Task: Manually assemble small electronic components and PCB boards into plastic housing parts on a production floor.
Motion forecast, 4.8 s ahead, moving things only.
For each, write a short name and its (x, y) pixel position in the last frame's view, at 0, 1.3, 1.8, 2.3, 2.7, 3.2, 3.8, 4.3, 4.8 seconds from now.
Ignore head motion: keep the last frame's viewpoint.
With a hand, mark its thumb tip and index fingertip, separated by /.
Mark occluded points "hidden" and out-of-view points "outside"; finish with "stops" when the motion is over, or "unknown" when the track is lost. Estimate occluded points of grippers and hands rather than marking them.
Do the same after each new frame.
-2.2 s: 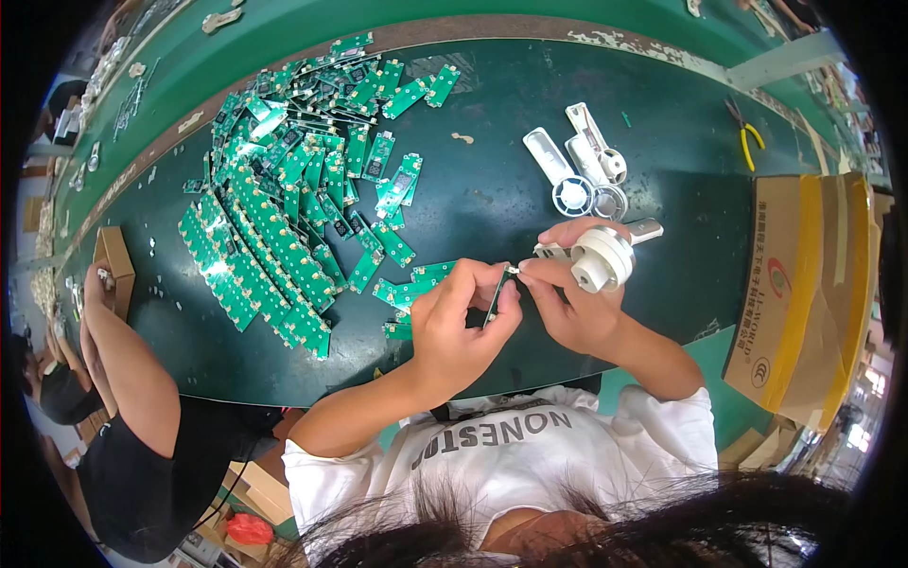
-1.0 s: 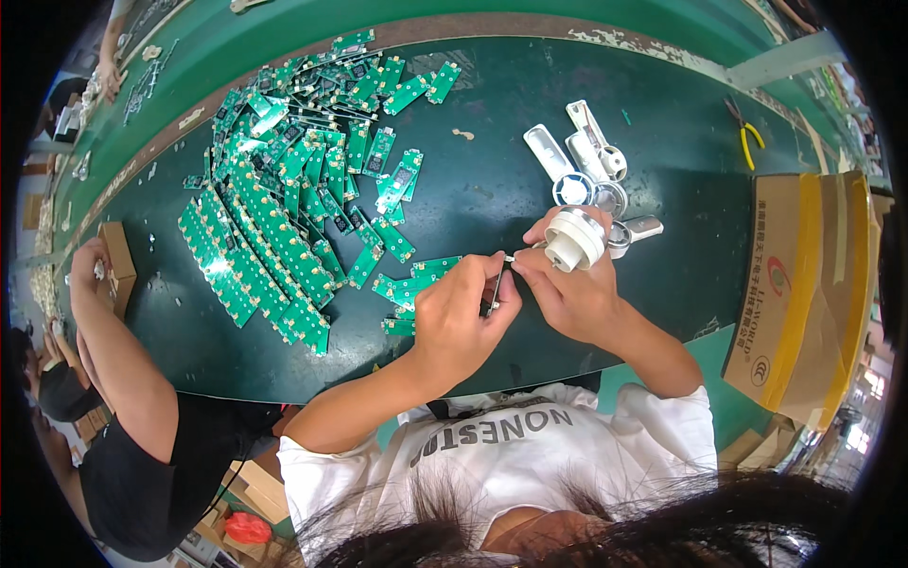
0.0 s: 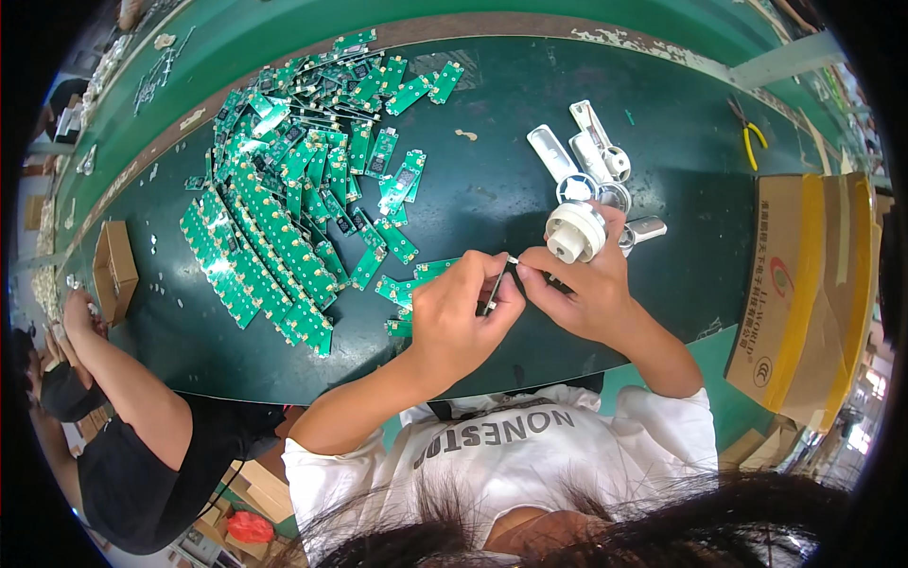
white plastic fan housing: (575, 236) (570, 218) (562, 229) (572, 220) (573, 235) (556, 244) (544, 238) (545, 250) (540, 247)
green circuit board: (495, 288) (507, 282) (515, 279) (495, 266) (537, 302) (533, 291) (523, 277) (535, 282) (525, 282)
left hand: (507, 276)/(496, 270) (511, 275)/(499, 270) (512, 281)/(511, 278) (496, 257)/(492, 260) (537, 304)/(523, 303) (534, 285)/(529, 284) (519, 272)/(517, 277) (541, 290)/(523, 269) (539, 305)/(510, 248)
right hand: (525, 275)/(526, 261) (527, 277)/(529, 269) (529, 286)/(535, 281) (541, 258)/(530, 235) (560, 260)/(548, 241) (559, 263)/(549, 253) (550, 260)/(548, 248) (561, 254)/(558, 246) (541, 278)/(543, 195)

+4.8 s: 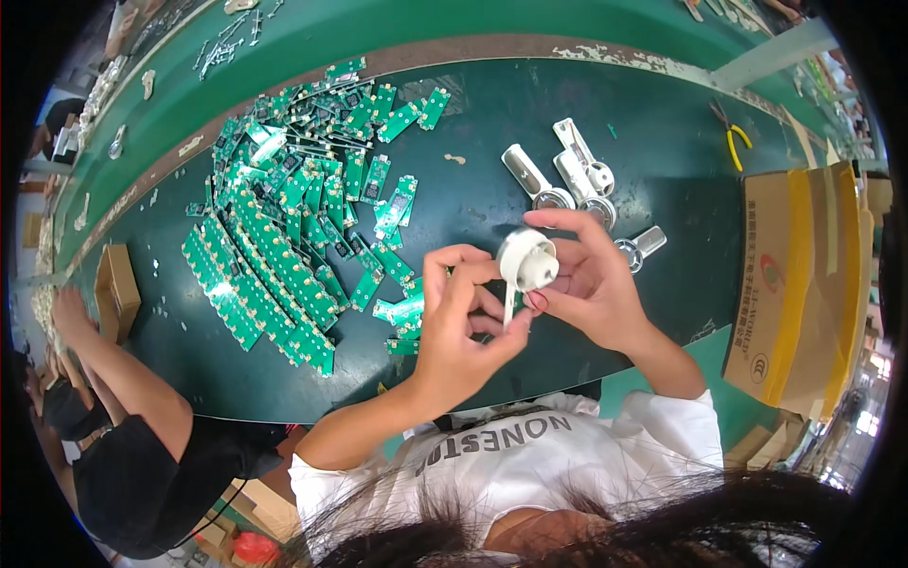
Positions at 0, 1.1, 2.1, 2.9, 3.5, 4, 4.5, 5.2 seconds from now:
white plastic fan housing: (524, 270) (692, 11) stops
white plastic fan housing: (583, 187) (632, 172) (559, 257) (558, 247) (552, 254) (565, 230) (561, 250) (561, 246)
left hand: (530, 321)/(500, 270) (466, 279)/(454, 267) (488, 284)/(490, 257) (503, 295)/(491, 273) (495, 288)/(487, 286) (501, 295)/(492, 245) (493, 293)/(486, 284) (502, 292)/(482, 289)
right hand: (530, 296)/(528, 217) (617, 198)/(643, 149) (531, 277)/(541, 260) (513, 288)/(493, 254) (511, 290)/(494, 255) (534, 273)/(537, 269) (501, 297)/(508, 286) (511, 293)/(516, 287)

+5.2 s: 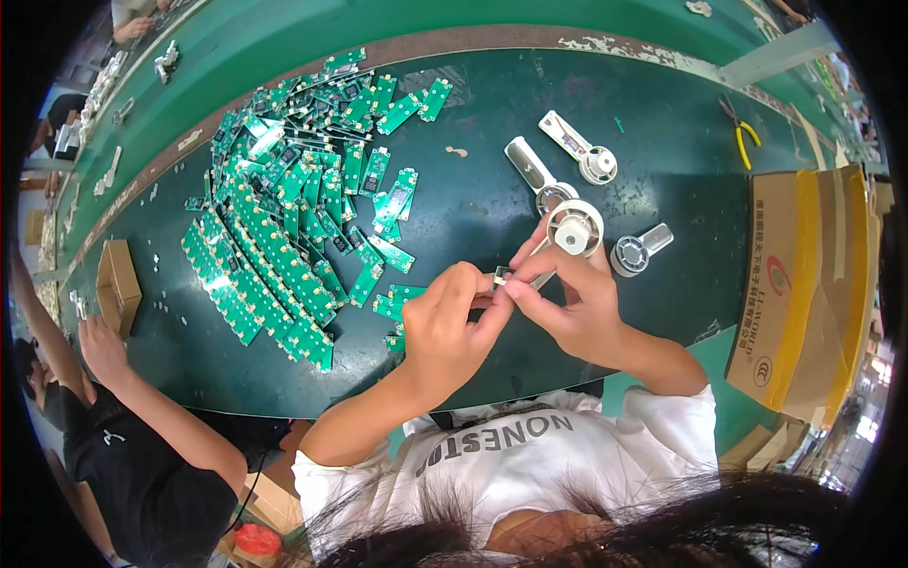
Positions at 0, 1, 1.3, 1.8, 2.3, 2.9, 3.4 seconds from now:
white plastic fan housing: (566, 241) (564, 229) (565, 227) (533, 250) (529, 247) (533, 255) (535, 256)
green circuit board: (498, 278) (503, 284) (491, 267) (522, 302) stops
left hand: (505, 287)/(484, 283) (508, 288)/(498, 285) (494, 277)/(489, 272) (520, 293)/(515, 298) (510, 283)/(510, 282) (513, 283)/(515, 289) (514, 287)/(515, 290)
right hand: (514, 288)/(519, 282) (513, 287)/(519, 279) (521, 278)/(517, 257) (541, 278)/(529, 266) (540, 273)/(531, 265) (544, 272)/(535, 267) (539, 278)/(535, 269)

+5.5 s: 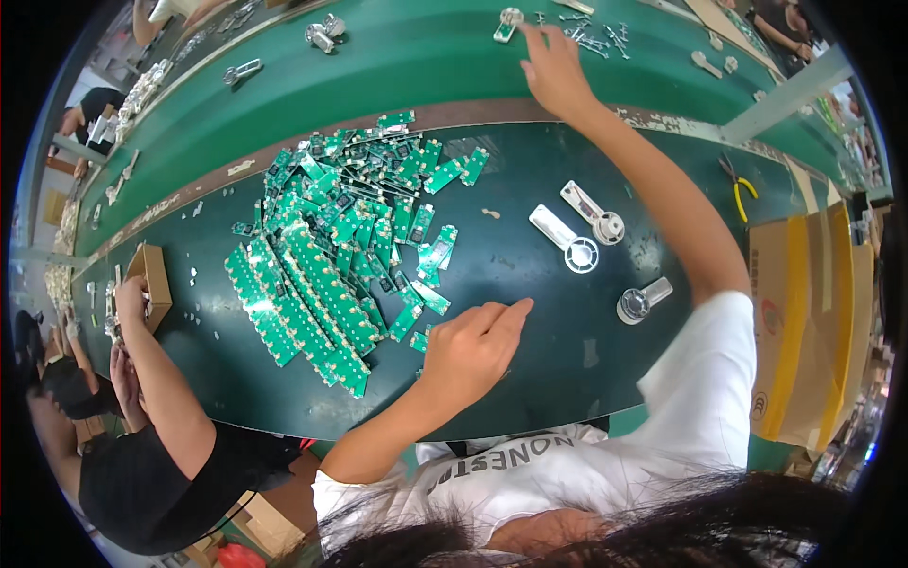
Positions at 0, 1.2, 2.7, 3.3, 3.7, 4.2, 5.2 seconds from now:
white plastic fan housing: (596, 214) (562, 289) (584, 276) (564, 291) (580, 285) (573, 291) (556, 292)
green circuit board: hidden (499, 323) (514, 316) (507, 311) (515, 321) (521, 324) (524, 326)
left hand: (516, 322)/(528, 302) (493, 307)/(493, 281) (511, 319)/(507, 277) (505, 313)/(508, 296) (520, 330)/(514, 310) (519, 331)/(513, 327) (519, 333)/(516, 329)
right hand: (527, 61)/(524, 32) (551, 308)/(565, 269) (543, 317)/(551, 312) (534, 327)/(536, 329) (539, 324)/(543, 323) (529, 329)/(536, 328) (535, 333)/(538, 336)

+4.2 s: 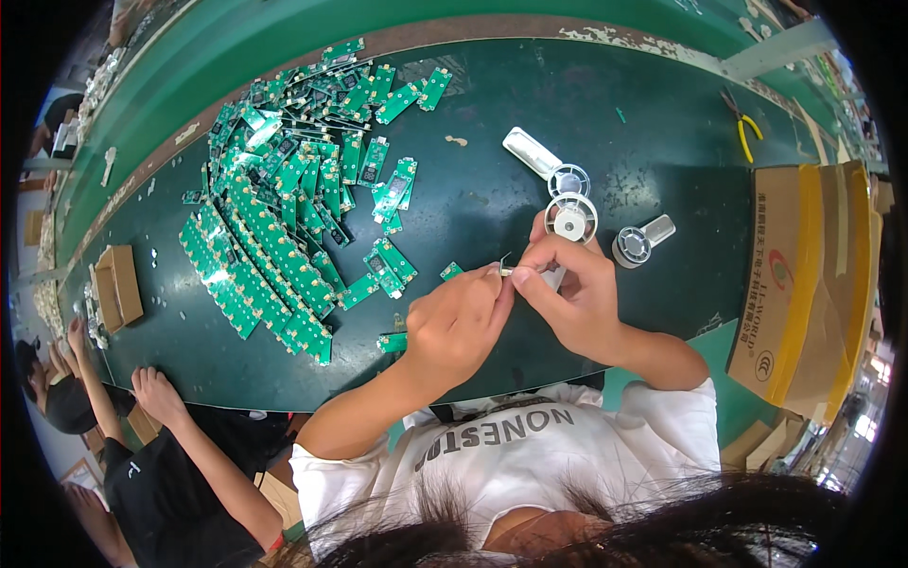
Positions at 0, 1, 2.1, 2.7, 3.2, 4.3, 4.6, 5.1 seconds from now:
white plastic fan housing: (566, 233) (545, 234) (557, 239) (539, 220) (529, 232) (556, 258) (551, 259) (538, 260)
green circuit board: (504, 273) (508, 274) hidden (463, 294) (499, 313) (519, 308) (519, 298) (508, 288)
left hand: (502, 281)/(494, 276) (502, 283)/(497, 278) (523, 278)/(512, 286) (493, 278)/(475, 260) (497, 303)/(489, 304) (513, 308)/(513, 294) (512, 297)/(516, 290) (514, 296)/(500, 285)
right hand: (513, 279)/(521, 278) (519, 284)/(524, 286) (531, 263)/(545, 260) (499, 276)/(505, 267) (507, 281)/(493, 264) (544, 296)/(539, 286) (539, 300)/(535, 292) (532, 307)/(537, 264)

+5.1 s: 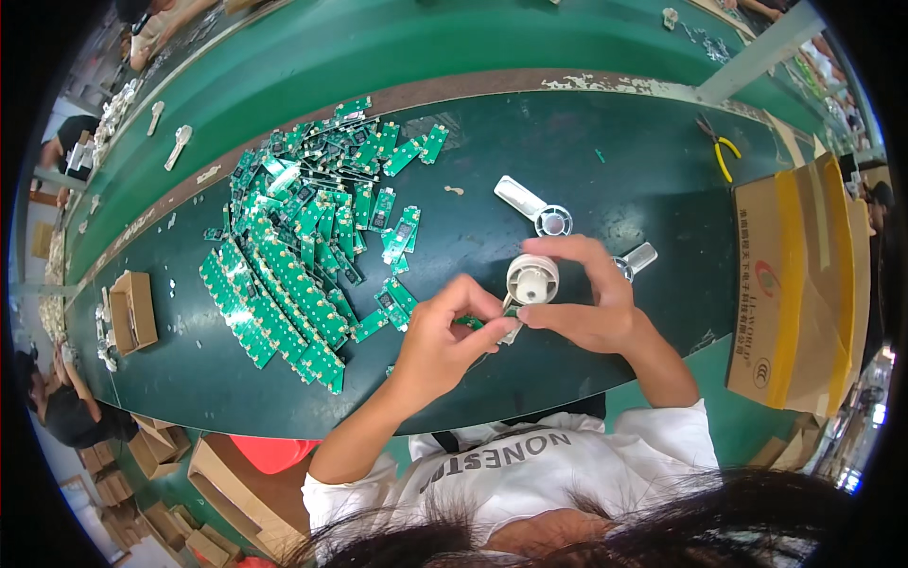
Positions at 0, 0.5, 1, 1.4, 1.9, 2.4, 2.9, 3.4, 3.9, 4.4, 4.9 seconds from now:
white plastic fan housing: (528, 288) (520, 295) (495, 268) (513, 262) (493, 251) (531, 268) (526, 268) (514, 260) (516, 261) (515, 270) (510, 278)
green circuit board: (504, 315) (516, 332) (503, 305) (515, 290) (554, 297) (549, 307) (535, 301) (521, 299) (521, 302) (516, 311) (510, 314)
left hand: (509, 322)/(497, 313) (519, 325)/(509, 308) (497, 303)/(479, 290) (510, 301)/(506, 259) (494, 285)/(495, 259) (530, 313)/(536, 288) (524, 316)/(534, 282) (506, 305)/(521, 269) (505, 303)/(518, 269) (502, 317)/(514, 276) (509, 313)/(508, 294)
right hand: (525, 330)/(525, 289) (530, 313)/(539, 288) (515, 298)/(520, 275) (524, 291)/(525, 273) (541, 288)/(524, 258) (540, 286)/(540, 266) (532, 282)/(543, 276) (533, 283)/(531, 274) (534, 289)/(532, 283) (521, 295)/(528, 290) (538, 294)/(538, 286)

